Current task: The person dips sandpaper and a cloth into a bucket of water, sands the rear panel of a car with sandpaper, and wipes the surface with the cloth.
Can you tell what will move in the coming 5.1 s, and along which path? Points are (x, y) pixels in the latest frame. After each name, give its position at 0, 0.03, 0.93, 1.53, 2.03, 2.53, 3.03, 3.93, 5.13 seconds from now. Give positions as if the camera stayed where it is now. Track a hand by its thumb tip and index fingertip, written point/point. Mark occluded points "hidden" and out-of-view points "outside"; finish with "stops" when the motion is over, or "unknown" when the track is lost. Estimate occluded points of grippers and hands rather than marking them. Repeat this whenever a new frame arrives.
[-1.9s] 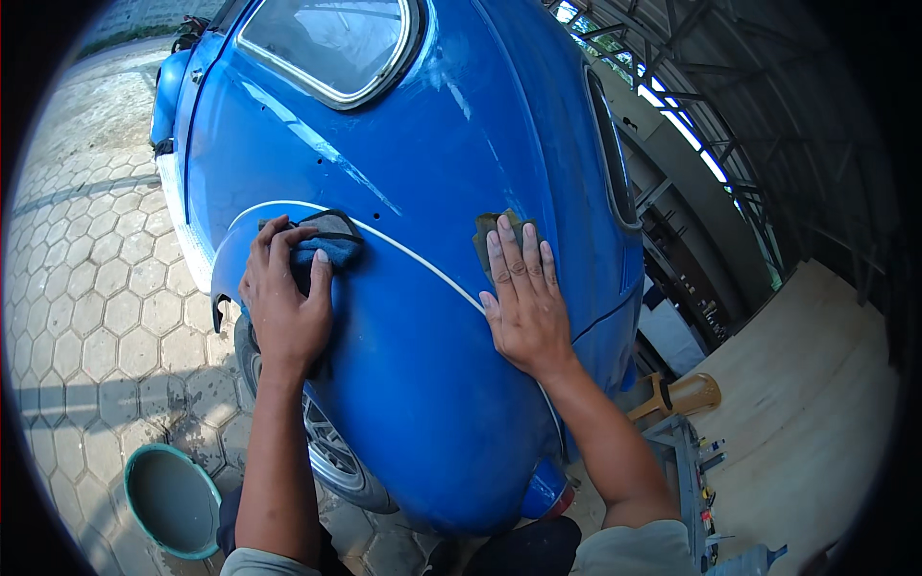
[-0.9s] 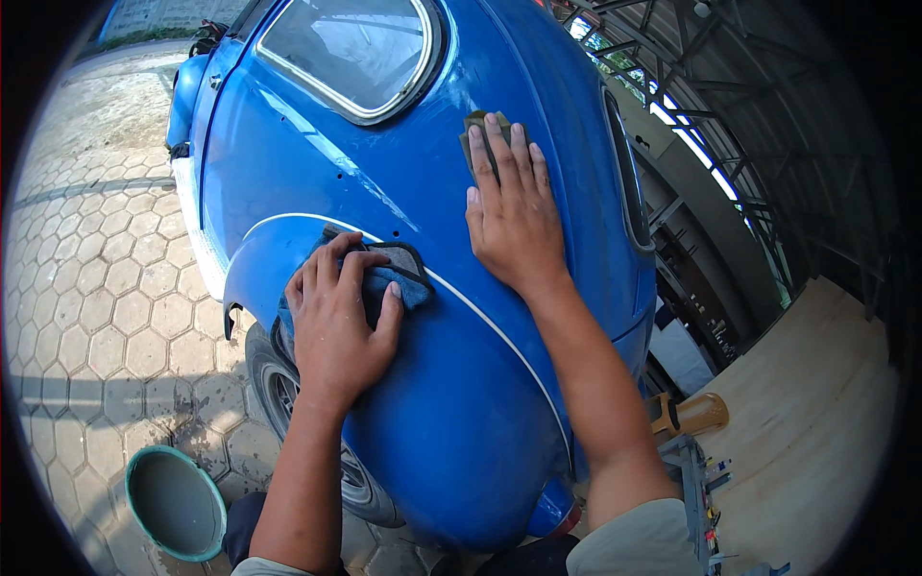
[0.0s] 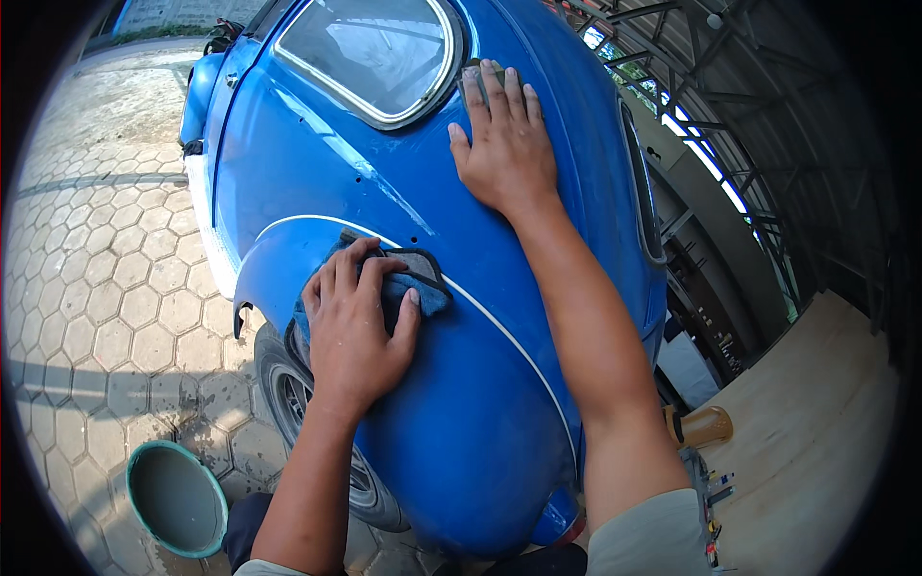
folded gray-green sandpaper: (487, 86) (485, 73) (478, 64) (510, 93) (474, 142) (452, 151) (523, 113) (516, 158) (544, 304)
left hand: (407, 296)/(392, 265) (407, 295)/(391, 265) (425, 305)/(395, 265) (426, 306)/(396, 263) (429, 309)/(398, 264) (430, 306)/(400, 263) (417, 305)/(395, 261) (420, 303)/(387, 258) (407, 296)/(376, 256)
right hand: (455, 135)/(471, 79) (452, 111)/(471, 60) (463, 71)/(467, 39) (478, 124)/(470, 77) (451, 193)/(439, 139) (434, 195)/(419, 150) (491, 150)/(496, 97) (490, 202)/(488, 145) (521, 346)/(522, 292)

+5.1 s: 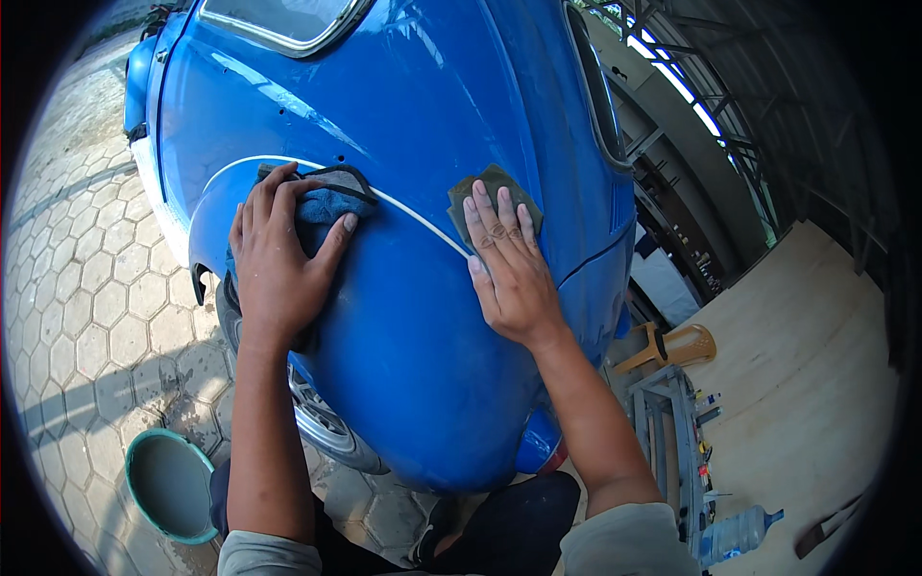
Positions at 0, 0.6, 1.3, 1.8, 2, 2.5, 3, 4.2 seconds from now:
folded gray-green sandpaper: (494, 210) (497, 242) (501, 237) (436, 154) (486, 236) (452, 108) (542, 282) (497, 263)
blue and gray cloth: (317, 216) (315, 212) (289, 211) (283, 208) (286, 207) (273, 209) (301, 212) (347, 231)
left hand: (343, 220)/(308, 184) (335, 220)/(305, 184) (303, 199)/(273, 185) (293, 193)/(266, 176) (297, 197)/(269, 182) (282, 193)/(261, 176) (313, 198)/(288, 171) (370, 236)/(351, 202)
right hand: (474, 259)/(468, 200) (479, 287)/(472, 229) (487, 284)/(476, 229) (411, 209)/(406, 147) (471, 286)/(460, 228) (411, 150)/(423, 91) (562, 307)/(549, 259) (499, 305)/(484, 270)

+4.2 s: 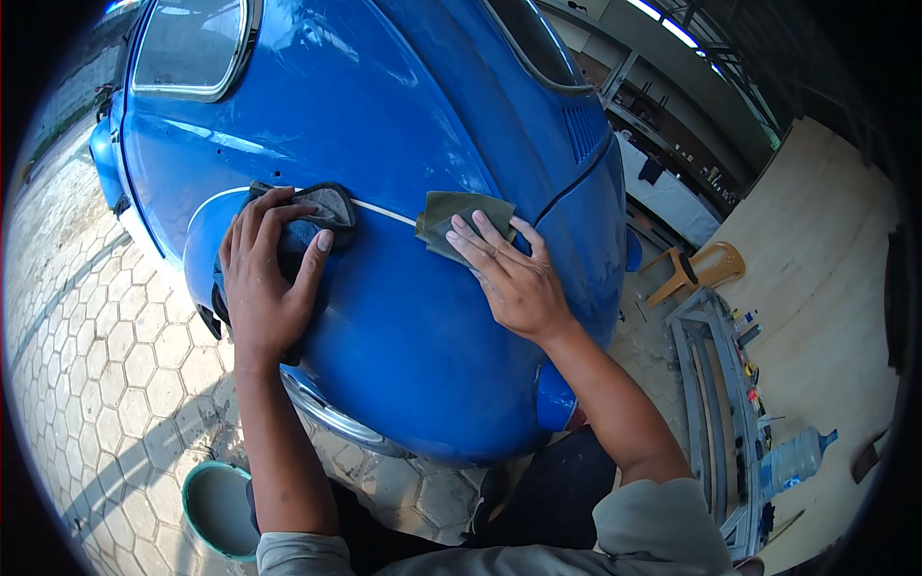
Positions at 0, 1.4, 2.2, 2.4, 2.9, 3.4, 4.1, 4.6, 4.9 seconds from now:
folded gray-green sandpaper: (464, 225) (415, 171) (470, 216) (445, 155) (440, 153) (447, 230) (433, 239) (433, 242) (417, 235)
blue and gray cloth: (303, 238) (303, 230) (303, 232) (303, 233) (301, 237) (290, 241) (296, 282) (297, 278) (290, 280)
left hand: (323, 236)/(300, 210) (319, 223)/(297, 205) (321, 229)/(295, 211) (322, 226)/(297, 210) (325, 231)/(299, 211) (395, 245)/(359, 167) (397, 234)/(390, 228) (398, 237)/(378, 227) (389, 225)/(381, 208)
right hand: (478, 266)/(451, 235) (433, 229)/(402, 184) (472, 267)/(448, 217) (451, 214)/(432, 160) (441, 215)/(422, 159) (499, 226)/(473, 202) (478, 241)/(469, 226) (505, 233)/(475, 209) (403, 290)/(454, 201)

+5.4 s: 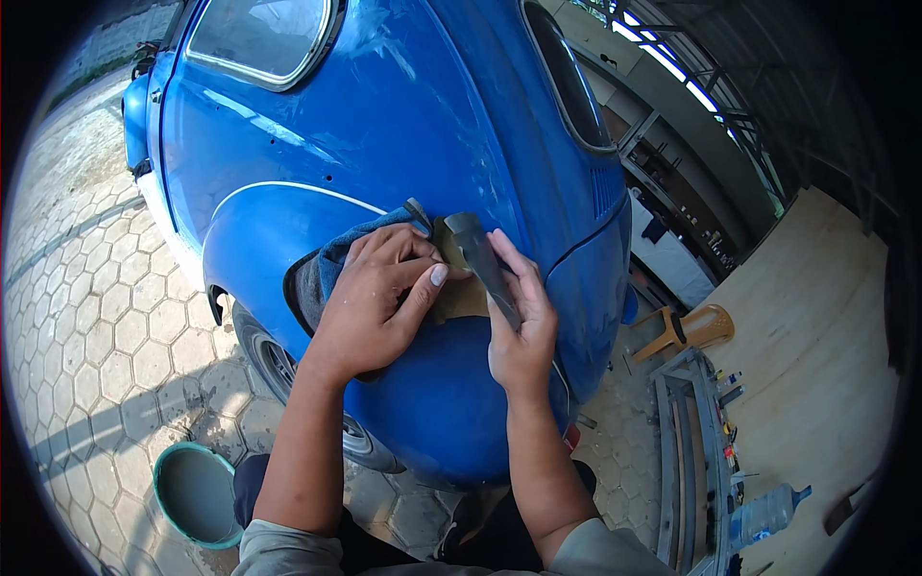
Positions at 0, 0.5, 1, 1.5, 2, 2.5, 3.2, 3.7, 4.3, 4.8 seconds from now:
folded gray-green sandpaper: (473, 266) (458, 255) (445, 173) (484, 237) (484, 251) (496, 261) (488, 254) (413, 75) (424, 97) (417, 88)
blue and gray cloth: (339, 274) (348, 266) (378, 260) (380, 265) (380, 268) (375, 269) (381, 270) (380, 264) (368, 272) (366, 273)
left hand: (438, 276)/(450, 262) (453, 279)/(428, 246) (418, 265)/(420, 241) (405, 262)/(407, 237) (403, 262)/(388, 227) (396, 257)/(387, 230) (410, 269)/(391, 224) (407, 268)/(389, 225) (417, 273)/(400, 232) (417, 277)/(399, 235)
right hand: (482, 282)/(495, 233) (464, 284)/(463, 226) (472, 196)/(455, 143) (506, 265)/(473, 215) (506, 282)/(472, 235) (499, 294)/(486, 242) (504, 284)/(475, 234) (424, 111)/(405, 51) (438, 138)/(417, 81) (406, 140)/(413, 71)

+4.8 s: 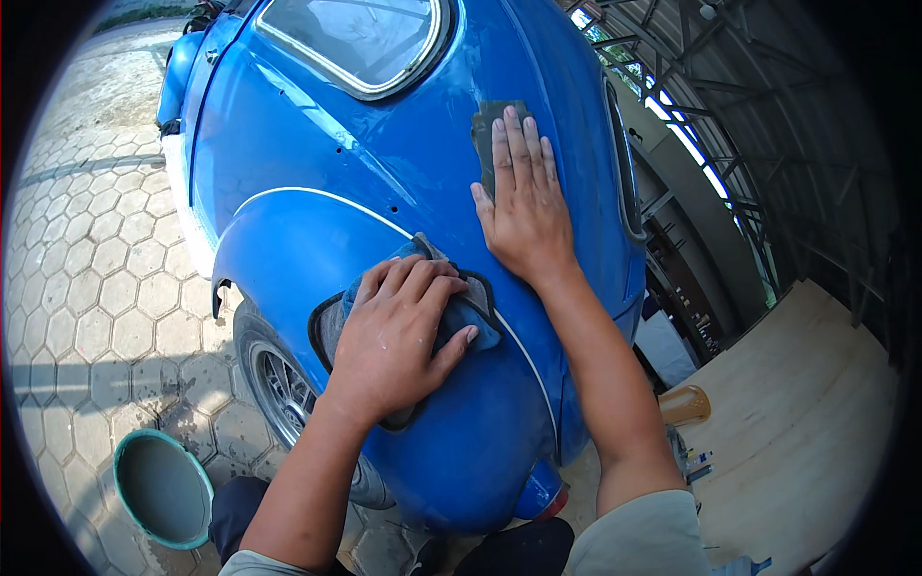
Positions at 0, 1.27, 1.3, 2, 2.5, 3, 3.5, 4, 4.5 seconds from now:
folded gray-green sandpaper: (498, 141) (489, 103) (484, 90) (519, 269) (495, 218) (488, 246) (554, 358) (583, 216) (592, 286)
blue and gray cloth: (413, 317) (411, 309) (410, 309) (416, 309) (416, 307) (412, 301) (407, 297) (409, 293) (419, 296)
left hand: (464, 331)/(455, 287) (456, 339)/(440, 258) (454, 338)/(438, 257) (445, 332)/(434, 259) (424, 321)/(428, 249) (416, 309)/(423, 248) (408, 299)/(417, 245) (408, 298)/(418, 246) (416, 308)/(425, 256)
right hand: (473, 190)/(500, 124) (467, 145)/(489, 85) (460, 119)/(483, 62) (512, 316)/(522, 260) (496, 269)/(498, 215) (489, 292)/(486, 243) (569, 382)/(564, 344) (552, 244)/(582, 199) (572, 316)/(594, 273)

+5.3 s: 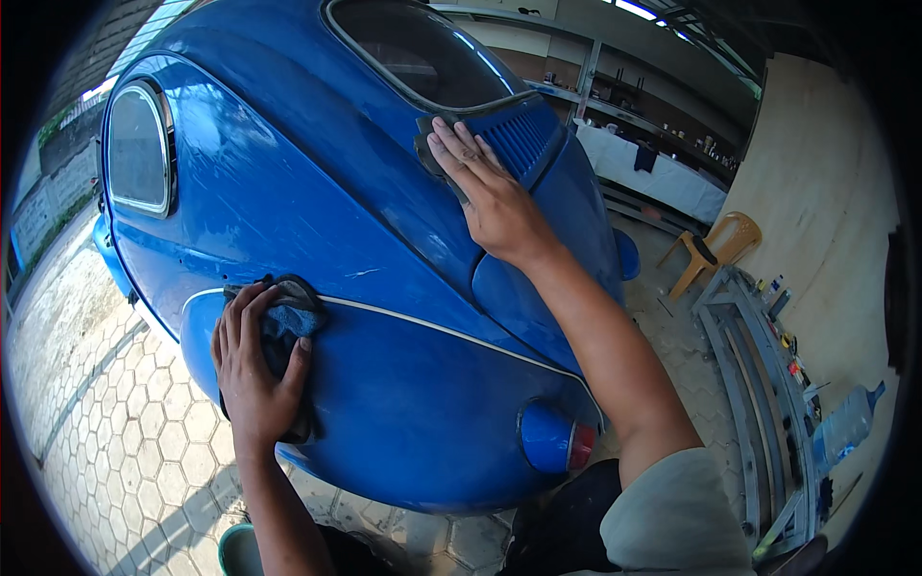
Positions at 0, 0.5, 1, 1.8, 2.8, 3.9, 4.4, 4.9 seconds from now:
folded gray-green sandpaper: (439, 153) (513, 243) (576, 340) (566, 347) (555, 342) (602, 336) (579, 333) (571, 331)
blue and gray cloth: (284, 334) (302, 325) (265, 35) (320, 83) (318, 54) (365, 244) (468, 374) (229, 319)
left hand: (300, 343)/(271, 291) (282, 323)/(279, 278) (292, 24)/(263, 6) (323, 81)/(335, 29) (334, 53)/(311, 8) (320, 245)/(346, 214) (477, 409)/(455, 354) (212, 350)/(207, 321)
right hand: (469, 187)/(432, 140) (528, 275)/(518, 231) (587, 355)/(578, 321) (585, 362)/(571, 332) (585, 348)/(561, 325) (629, 343)/(610, 325) (603, 337)/(587, 318) (582, 337)/(571, 314)

